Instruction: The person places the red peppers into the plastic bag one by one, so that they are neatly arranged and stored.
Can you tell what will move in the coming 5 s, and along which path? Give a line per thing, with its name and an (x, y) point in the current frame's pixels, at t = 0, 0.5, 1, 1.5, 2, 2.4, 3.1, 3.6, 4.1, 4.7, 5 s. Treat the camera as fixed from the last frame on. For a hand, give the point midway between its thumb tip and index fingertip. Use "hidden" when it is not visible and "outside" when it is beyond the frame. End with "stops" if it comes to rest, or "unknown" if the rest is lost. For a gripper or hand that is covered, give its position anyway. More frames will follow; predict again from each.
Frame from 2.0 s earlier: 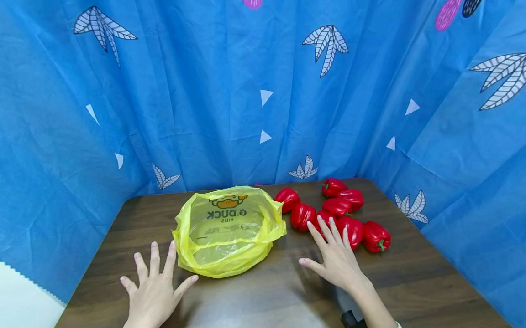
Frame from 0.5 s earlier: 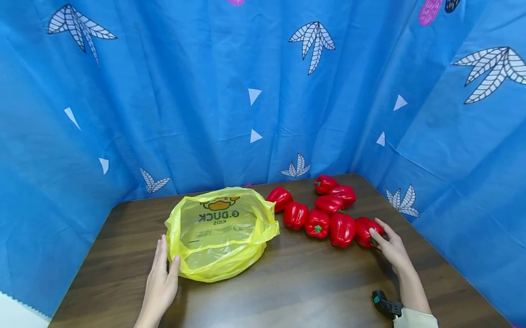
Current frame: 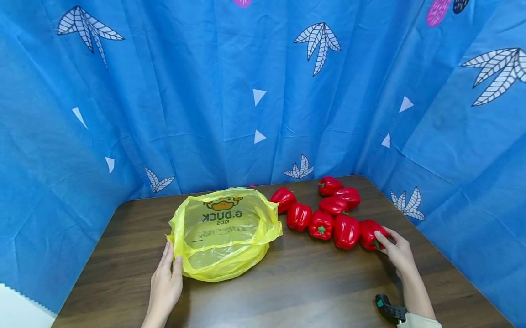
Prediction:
red bell pepper: (372, 235) (372, 235) (375, 228) (362, 214) (322, 193) (262, 193) (207, 215) (198, 224) stops
right hand: (383, 231) (385, 232) (390, 226) (374, 213) (331, 192) (267, 190) (210, 211) (199, 221) (199, 223) (210, 215) (235, 209)

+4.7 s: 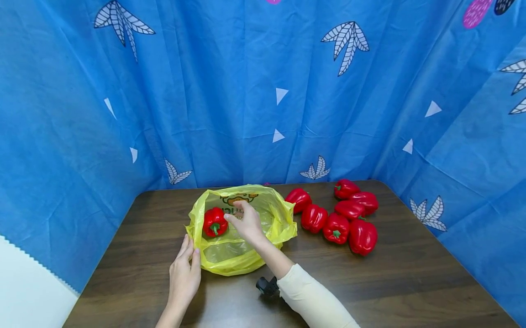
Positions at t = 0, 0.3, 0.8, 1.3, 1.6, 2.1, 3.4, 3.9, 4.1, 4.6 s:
red bell pepper: (362, 237) (362, 237) (362, 237) (362, 237) (362, 237) (365, 237) (368, 223) (324, 195) (299, 192) (255, 200)
right hand: (227, 210) (253, 206) (328, 203) (373, 219) (373, 226) (368, 234) (375, 220) (330, 192) (304, 189) (257, 196)

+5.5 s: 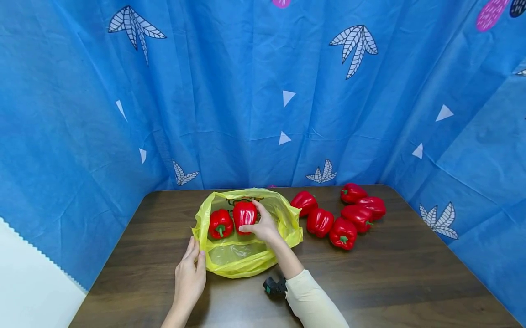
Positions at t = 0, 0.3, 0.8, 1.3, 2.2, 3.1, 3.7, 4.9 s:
right hand: (245, 215) (244, 217) (246, 217) (246, 215) (330, 194) (352, 219) (345, 226) (348, 225)

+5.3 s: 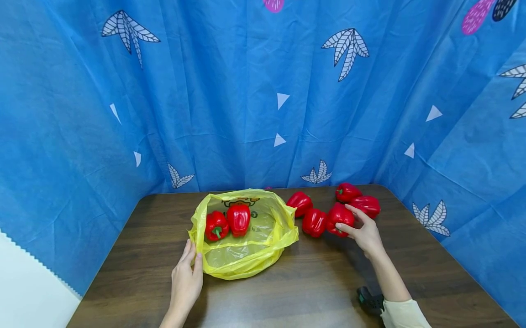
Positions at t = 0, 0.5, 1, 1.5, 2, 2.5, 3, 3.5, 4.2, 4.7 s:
red bell pepper: (340, 220) (306, 199) (269, 203) (263, 211) (260, 218) (259, 222) stops
right hand: (343, 214) (310, 196) (272, 200) (263, 208) (259, 216) (259, 220) (259, 220) (257, 218) (306, 199) (323, 211)

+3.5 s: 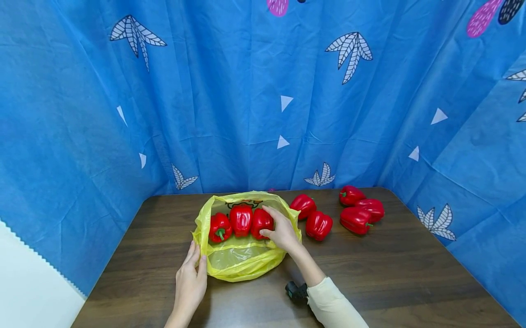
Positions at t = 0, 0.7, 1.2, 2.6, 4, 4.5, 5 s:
red bell pepper: (319, 226) (319, 226) (319, 226) (319, 225) (304, 208) (272, 215) (240, 233)
right hand: (261, 219) (309, 201) (327, 213) (321, 225) (307, 208) (273, 216) (240, 233)

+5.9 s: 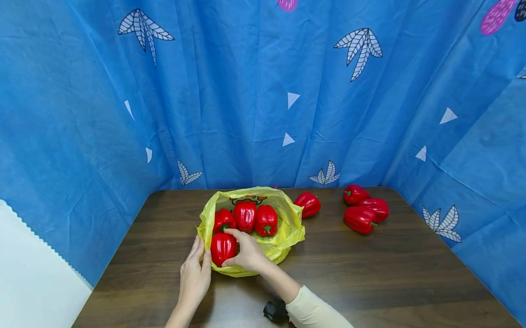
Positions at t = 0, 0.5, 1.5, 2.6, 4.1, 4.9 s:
red bell pepper: (360, 219) (360, 219) (360, 219) (359, 219) (348, 216) (310, 204)
right hand: (221, 249) (222, 249) (316, 192) (372, 211) (361, 211) (319, 202)

